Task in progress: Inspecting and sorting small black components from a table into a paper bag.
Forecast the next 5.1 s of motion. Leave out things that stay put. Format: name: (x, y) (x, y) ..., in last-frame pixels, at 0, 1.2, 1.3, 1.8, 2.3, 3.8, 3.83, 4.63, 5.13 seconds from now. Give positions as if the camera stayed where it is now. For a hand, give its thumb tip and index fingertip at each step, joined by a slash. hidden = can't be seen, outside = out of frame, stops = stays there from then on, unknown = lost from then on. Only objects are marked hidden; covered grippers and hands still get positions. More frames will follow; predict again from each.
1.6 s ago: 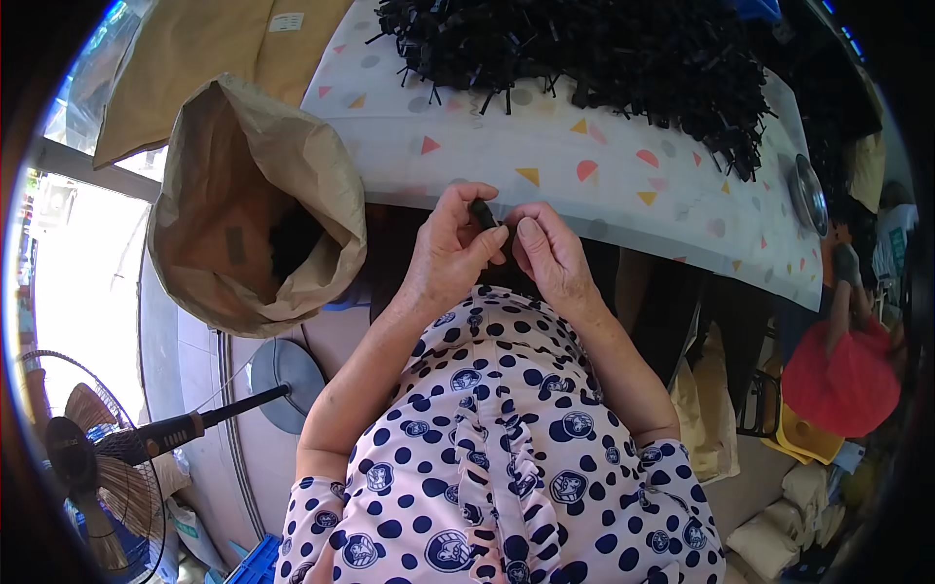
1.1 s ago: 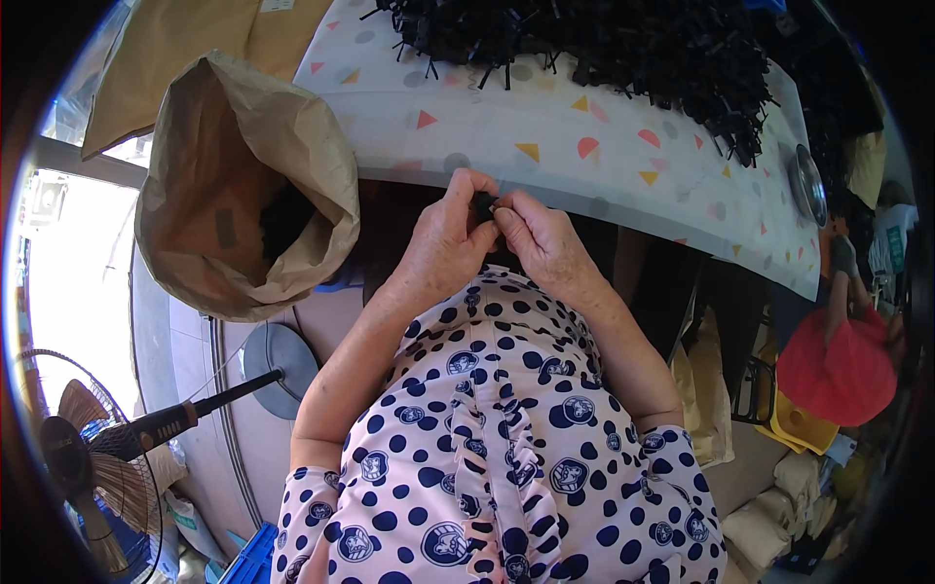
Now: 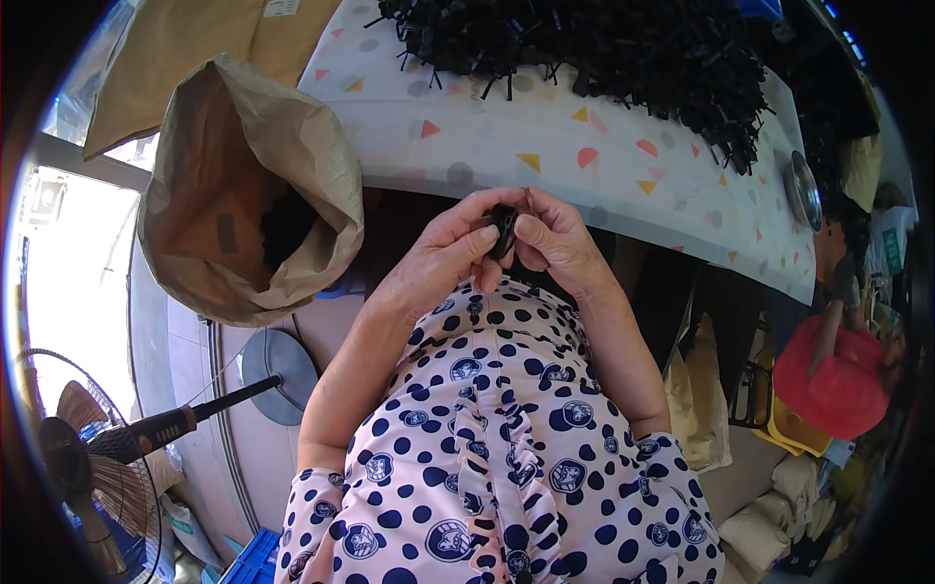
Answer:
small black plastic component: (501, 231) (500, 214) (498, 216) (265, 180) hidden hidden hidden hidden hidden
small black plastic component: hidden hidden hidden hidden (550, 78) (497, 206) (498, 206) (500, 193) (479, 186)
small metal trimming blade: (527, 201) (506, 214) (506, 216) hidden hidden (510, 200) (510, 200) (530, 195) (545, 192)
left hand: (495, 228)/(514, 196) (496, 230)/(503, 193) (496, 228)/(504, 194) (267, 197)/(261, 162) (412, 180)/(397, 139) (501, 218)/(507, 190) (499, 216)/(505, 188) (490, 205)/(504, 179) (481, 192)/(477, 160)
right hand: (520, 218)/(496, 205) (514, 215)/(491, 206) (510, 217)/(489, 206) (510, 113)/(521, 104) (550, 100)/(558, 108) (509, 208)/(500, 194) (508, 207)/(498, 193) (506, 194)/(490, 183) (526, 200)/(512, 184)

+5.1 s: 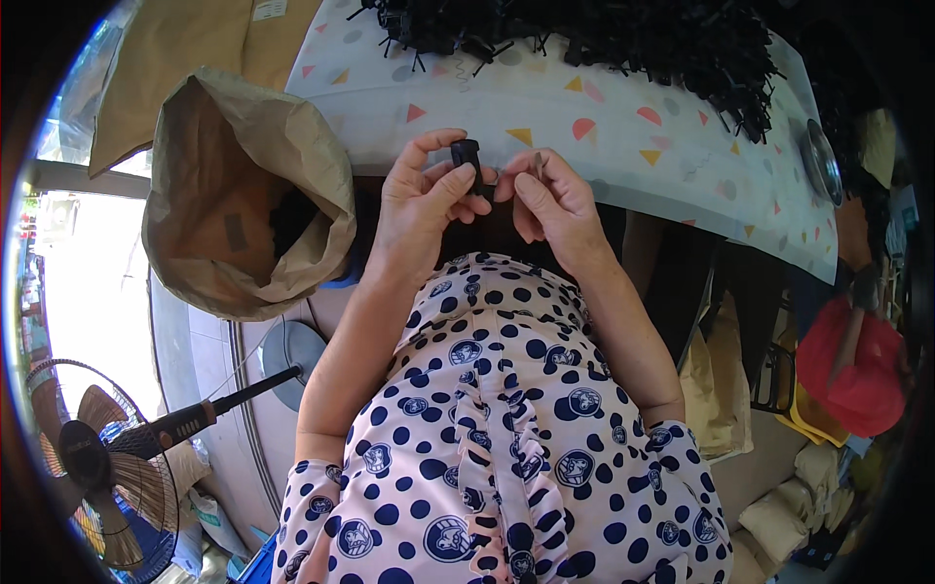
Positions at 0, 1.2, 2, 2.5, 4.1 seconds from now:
small black plastic component: (467, 164) (494, 199) (427, 175) (266, 213) hidden
small metal trimming blade: (538, 165) (526, 176) (442, 168) hidden hidden
left hand: (468, 170)/(464, 138) (505, 221)/(508, 176) (439, 190)/(424, 163) (275, 218)/(261, 199) (470, 207)/(465, 176)
right hand: (518, 175)/(503, 159) (505, 190)/(502, 201) (443, 175)/(437, 178) (491, 80)/(486, 69) (480, 189)/(475, 193)

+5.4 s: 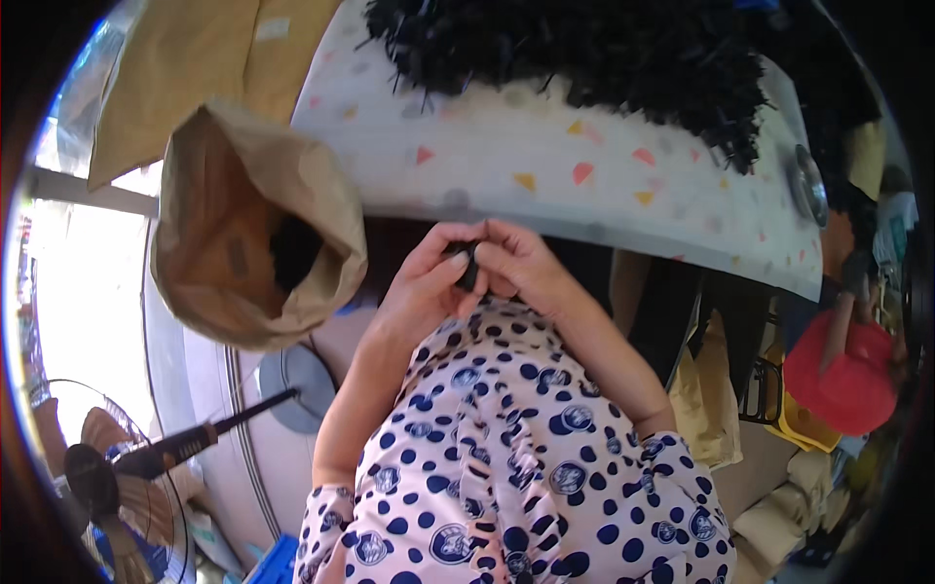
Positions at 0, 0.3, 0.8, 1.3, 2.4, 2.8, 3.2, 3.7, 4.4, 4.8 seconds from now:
small black plastic component: (465, 264) (470, 259) (461, 244) (454, 243) hidden hidden hidden hidden hidden hidden
small black plastic component: hidden hidden hidden hidden (563, 97) (503, 220) (490, 212) (490, 223) (482, 223) (459, 218)
small metal trimming blade: hidden hidden (469, 247) (459, 242) (513, 221) (540, 211) (508, 220) (504, 229) (492, 222) (538, 225)
left hand: (465, 258)/(478, 234) (471, 275)/(478, 241) (461, 260)/(460, 229) (451, 254)/(458, 224) (490, 190)/(472, 126) (502, 239)/(507, 193) (491, 236)/(493, 191) (485, 244)/(490, 203) (477, 239)/(484, 203) (449, 220)/(456, 189)
right hand: (478, 250)/(466, 251) (477, 254)/(470, 252) (476, 245)/(457, 238) (463, 242)/(448, 228) (557, 125)/(551, 120) (517, 225)/(510, 218) (522, 218)/(499, 205) (502, 230)/(485, 210) (491, 224)/(478, 209) (513, 237)/(506, 232)

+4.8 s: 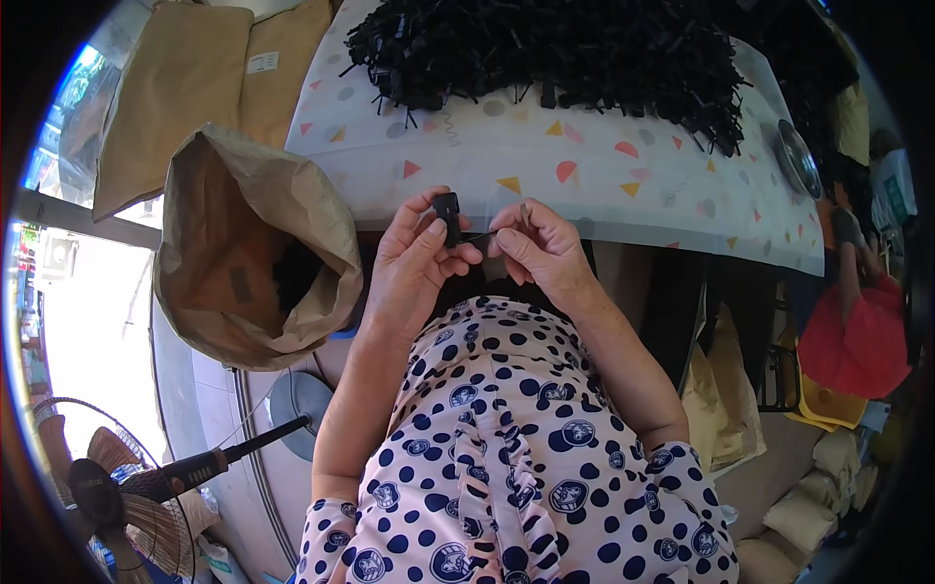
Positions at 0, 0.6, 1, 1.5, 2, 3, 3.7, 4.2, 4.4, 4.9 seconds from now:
small black plastic component: (447, 218) (488, 248) (479, 241) (458, 237) hidden hidden hidden hidden hidden hidden
small black plastic component: hidden hidden hidden hidden hidden (497, 202) (497, 223) (488, 229) (481, 221) (459, 213)
small metal trimming blade: (526, 218) (514, 227) (493, 240) hidden hidden (535, 180) (513, 209) (499, 228) (505, 222) (524, 206)
left hand: (437, 220)/(442, 191) (496, 266)/(500, 218) (491, 256)/(489, 232) (467, 252)/(458, 222) (264, 281)/(247, 258) (517, 226)/(501, 182) (504, 243)/(503, 208) (491, 244)/(492, 218) (484, 236)/(481, 207) (457, 210)/(468, 180)
right hand: (502, 232)/(495, 228) (497, 243)/(498, 251) (500, 244)/(491, 251) (472, 241)/(466, 239) (600, 111)/(596, 99) (518, 194)/(511, 199) (520, 227)/(512, 238) (503, 234)/(499, 235) (494, 226)/(490, 225) (506, 214)/(494, 212)

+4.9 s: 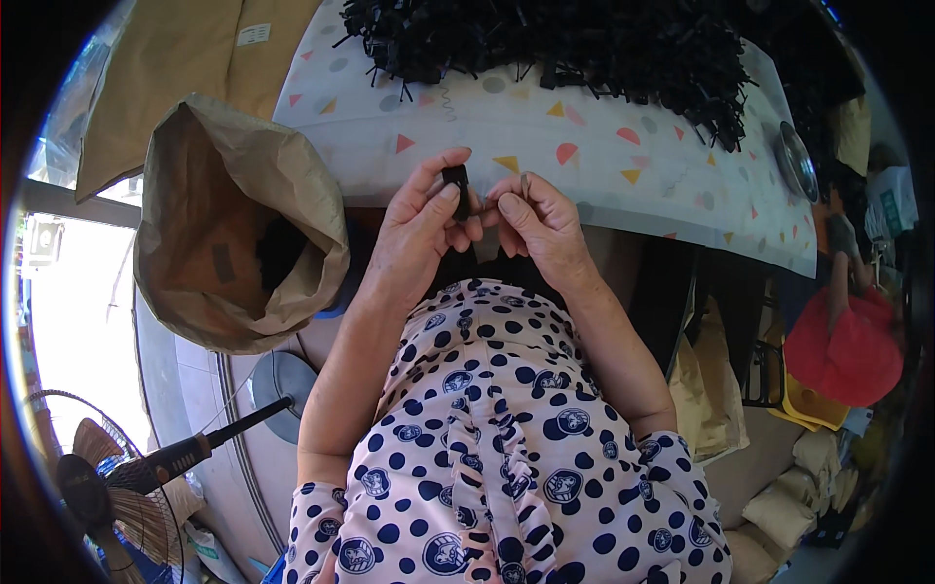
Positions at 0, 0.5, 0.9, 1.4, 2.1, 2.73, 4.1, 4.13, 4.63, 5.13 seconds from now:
small black plastic component: (456, 191) (504, 219) (491, 207) (487, 203) hidden hidden hidden hidden hidden hidden
small black plastic component: hidden hidden hidden hidden hidden (486, 195) (476, 193) (470, 187) (492, 226) (497, 227)
small metal trimming blade: (524, 187) (514, 200) (506, 211) (497, 200) (515, 191) (532, 182) (496, 192) (507, 191) (528, 201) (524, 205)
left hand: (454, 188)/(467, 157) (499, 233)/(517, 196) (490, 225)/(495, 186) (478, 217)/(493, 184) (261, 226)/(242, 200) (498, 217)/(488, 168) (489, 205)/(485, 181) (490, 200)/(484, 177) (482, 221)/(500, 191) (502, 244)/(514, 204)
right hand: (505, 194)/(493, 191) (506, 220)/(494, 202) (519, 205)/(492, 194) (492, 203)/(473, 187) (591, 104)/(585, 90) (509, 198)/(504, 199) (508, 198)/(492, 197) (512, 195)/(495, 194) (512, 213)/(500, 214) (502, 219)/(500, 216)

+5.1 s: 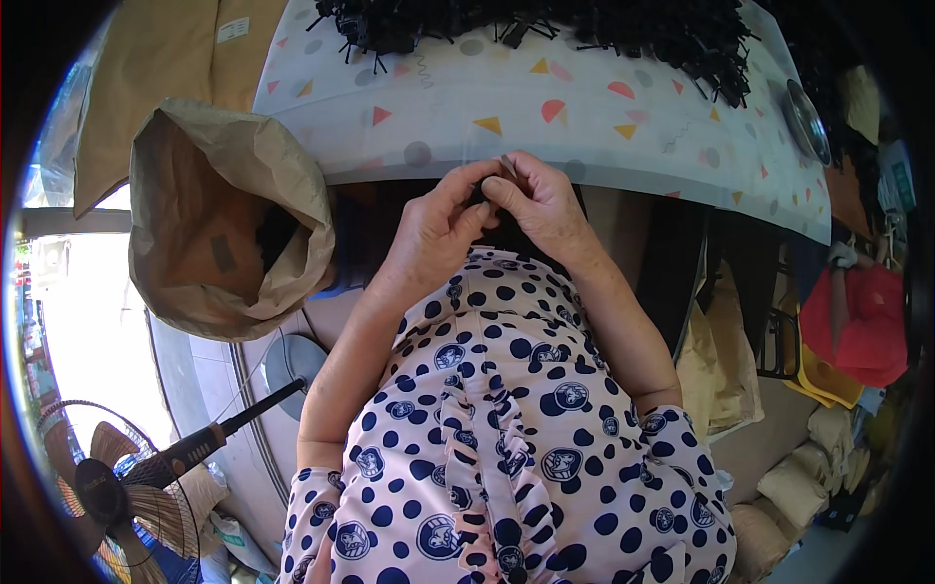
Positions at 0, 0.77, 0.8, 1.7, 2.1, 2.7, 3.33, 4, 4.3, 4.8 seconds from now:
small black plastic component: hidden hidden hidden (528, 37) (494, 131) (475, 168) (463, 164) (435, 164) (366, 148) (439, 148)
small metal trimming blade: (508, 166) (479, 181) (479, 181) (506, 151) (518, 139) (494, 175) (468, 166) (442, 157) (434, 146) (464, 115)
left hand: (486, 209)/(497, 167) (472, 198)/(475, 161) (472, 199)/(475, 162) (321, 186)/(288, 151) (497, 167)/(488, 101) (482, 189)/(477, 153) (460, 181)/(465, 144) (431, 174)/(433, 135) (361, 154)/(364, 115) (436, 157)/(441, 119)
right hand: (486, 183)/(484, 180) (484, 185)/(464, 175) (484, 185)/(464, 174) (556, 52)/(566, 52) (512, 148)/(518, 167) (510, 166)/(486, 176) (471, 171)/(453, 164) (448, 151)/(429, 156) (434, 151)/(423, 146) (451, 129)/(449, 139)

